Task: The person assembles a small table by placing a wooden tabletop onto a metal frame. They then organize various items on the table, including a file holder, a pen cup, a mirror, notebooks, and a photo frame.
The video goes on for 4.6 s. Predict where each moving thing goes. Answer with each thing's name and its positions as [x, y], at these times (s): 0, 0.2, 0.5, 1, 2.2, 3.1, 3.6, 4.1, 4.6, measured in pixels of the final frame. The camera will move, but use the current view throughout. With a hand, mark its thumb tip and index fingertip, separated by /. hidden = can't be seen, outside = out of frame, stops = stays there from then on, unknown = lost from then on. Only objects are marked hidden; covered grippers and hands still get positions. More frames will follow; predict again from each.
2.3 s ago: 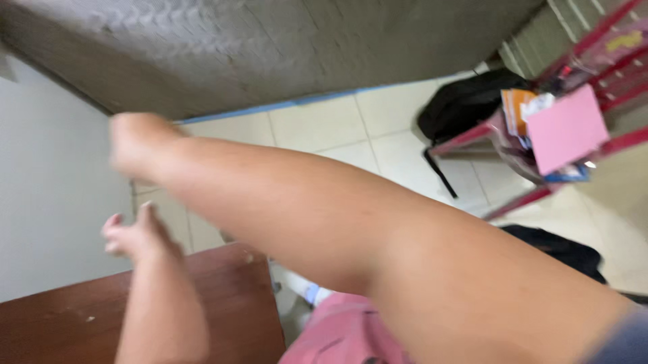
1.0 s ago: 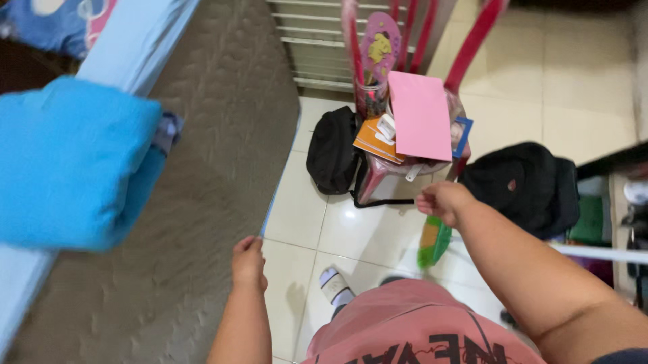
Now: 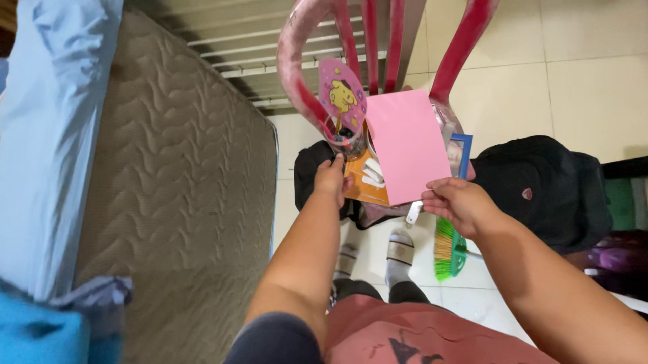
clear pen cup with pink cartoon fan: [347, 138] [349, 137] [341, 138] [350, 157] outside outside outside outside outside
left hand: [341, 156]/[331, 160] [350, 141]/[329, 147] [341, 146]/[332, 143] [349, 167]/[343, 134] outside outside outside outside outside
right hand: [436, 187]/[430, 188] [453, 192]/[445, 195] [470, 218]/[463, 220] [465, 223]/[459, 220] outside outside outside outside outside

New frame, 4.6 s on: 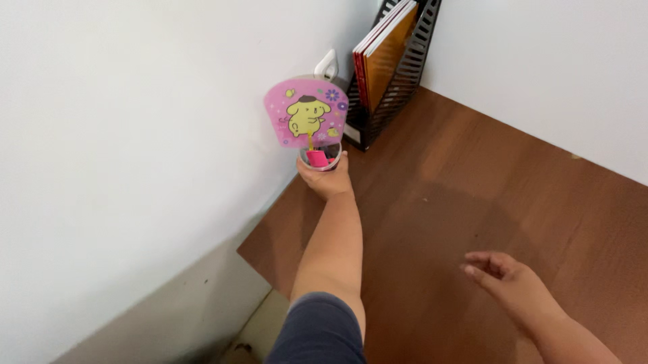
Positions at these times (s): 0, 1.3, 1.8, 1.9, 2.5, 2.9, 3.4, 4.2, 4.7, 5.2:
clear pen cup with pink cartoon fan: [321, 157] [338, 131] [336, 132] [340, 129] [354, 126] [369, 135] [362, 137] [344, 143] stops
left hand: [345, 152]/[300, 152] [352, 147]/[310, 142] [343, 151]/[310, 142] [348, 152]/[312, 146] [358, 150]/[314, 133] [359, 155]/[312, 134] [359, 149]/[314, 131] [338, 169]/[281, 174] [310, 240]/[257, 256] outside
right hand: [466, 268]/[468, 261] [445, 252]/[446, 247] [458, 261]/[458, 257] [458, 260]/[459, 256] [458, 264]/[462, 262] [460, 261]/[460, 257] [457, 263]/[458, 259] [463, 263]/[464, 257] [471, 278]/[461, 270] outside

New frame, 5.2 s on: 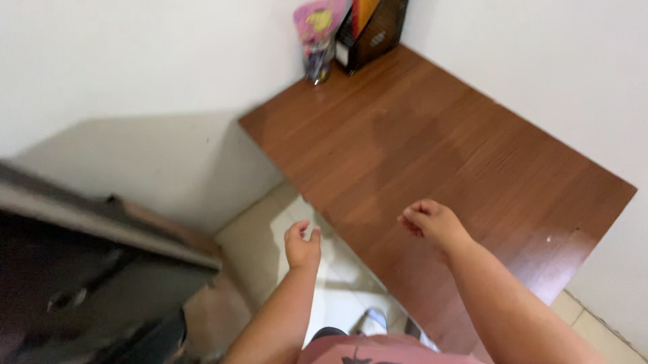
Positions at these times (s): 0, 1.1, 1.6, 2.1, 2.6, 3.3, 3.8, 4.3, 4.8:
pink paper sheet: hidden outside outside outside outside outside outside [373, 226] [406, 250]
left hand: [318, 228]/[307, 224] outside outside outside outside outside outside outside outside
right hand: [406, 211]/[405, 215] outside outside outside outside outside outside [398, 334]/[385, 307] [385, 346]/[378, 318]

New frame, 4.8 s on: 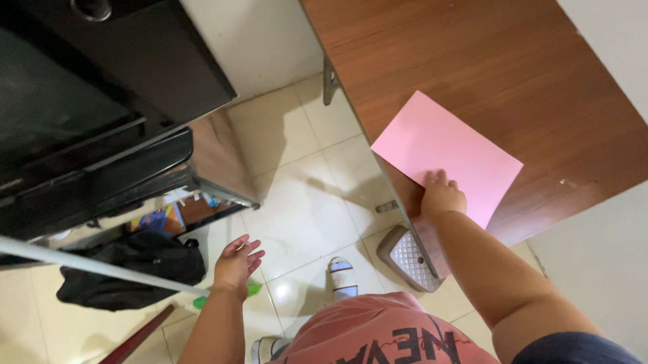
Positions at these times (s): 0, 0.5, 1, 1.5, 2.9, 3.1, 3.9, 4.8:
pink paper sheet: [448, 157] [493, 211] stops
round white table mirror: outside outside outside outside outside outside [370, 214] outside
left hand: [248, 246]/[247, 238] [205, 332]/[205, 327] outside outside outside outside [318, 242]/[315, 225] [448, 96]/[447, 94]
right hand: [433, 193]/[431, 170] [280, 269]/[266, 262] outside outside outside outside/[97, 363] [403, 212]/[399, 191] [647, 74]/outside

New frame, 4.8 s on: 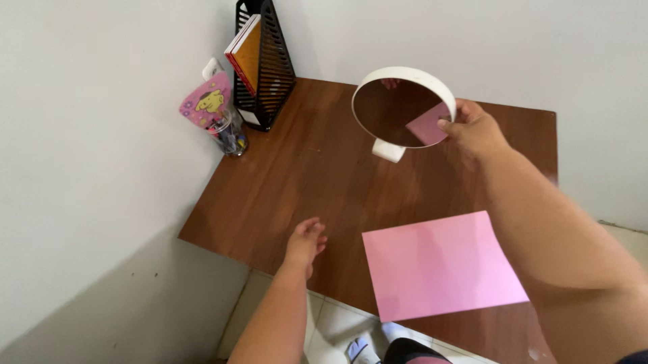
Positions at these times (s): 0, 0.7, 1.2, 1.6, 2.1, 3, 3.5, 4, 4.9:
round white table mirror: [403, 108] [397, 53] [354, 5] [354, 5] [357, 4] outside outside hidden hidden
left hand: [319, 225]/[319, 219] [369, 90]/[367, 72] [340, 42]/[333, 31] [340, 41]/[334, 29] [341, 45]/[331, 36] [307, 137]/[303, 136] [296, 208]/[283, 210] outside outside
right hand: [439, 123]/[438, 106] [436, 69]/[438, 50] [435, 87]/[440, 79] [432, 96]/[437, 91] [433, 106]/[438, 103] [416, 100]/[416, 100] [320, 183]/[324, 185] outside outside

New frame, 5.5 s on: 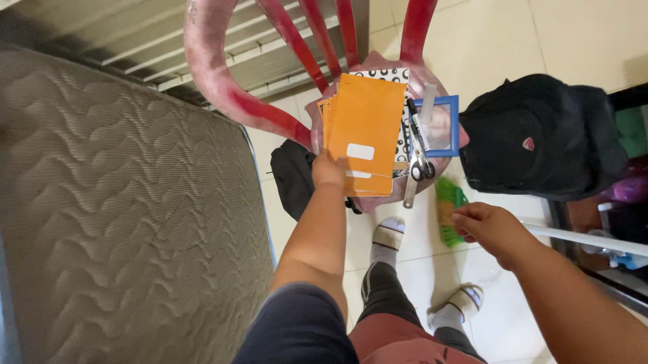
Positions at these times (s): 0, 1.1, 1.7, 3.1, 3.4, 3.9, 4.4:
stack of orange notebooks: [364, 133] [363, 132] [490, 217] outside hidden hidden hidden
left hand: [345, 158]/[328, 153] [351, 147]/[347, 140] [442, 236]/[455, 210] [540, 268]/[538, 260] [443, 223]/[443, 222] [342, 157]/[334, 159] [363, 142]/[322, 145]
right hand: [455, 219]/[453, 221] [455, 226]/[452, 226] [517, 231]/[508, 223] outside outside [503, 253]/[501, 241] [466, 229]/[466, 221]

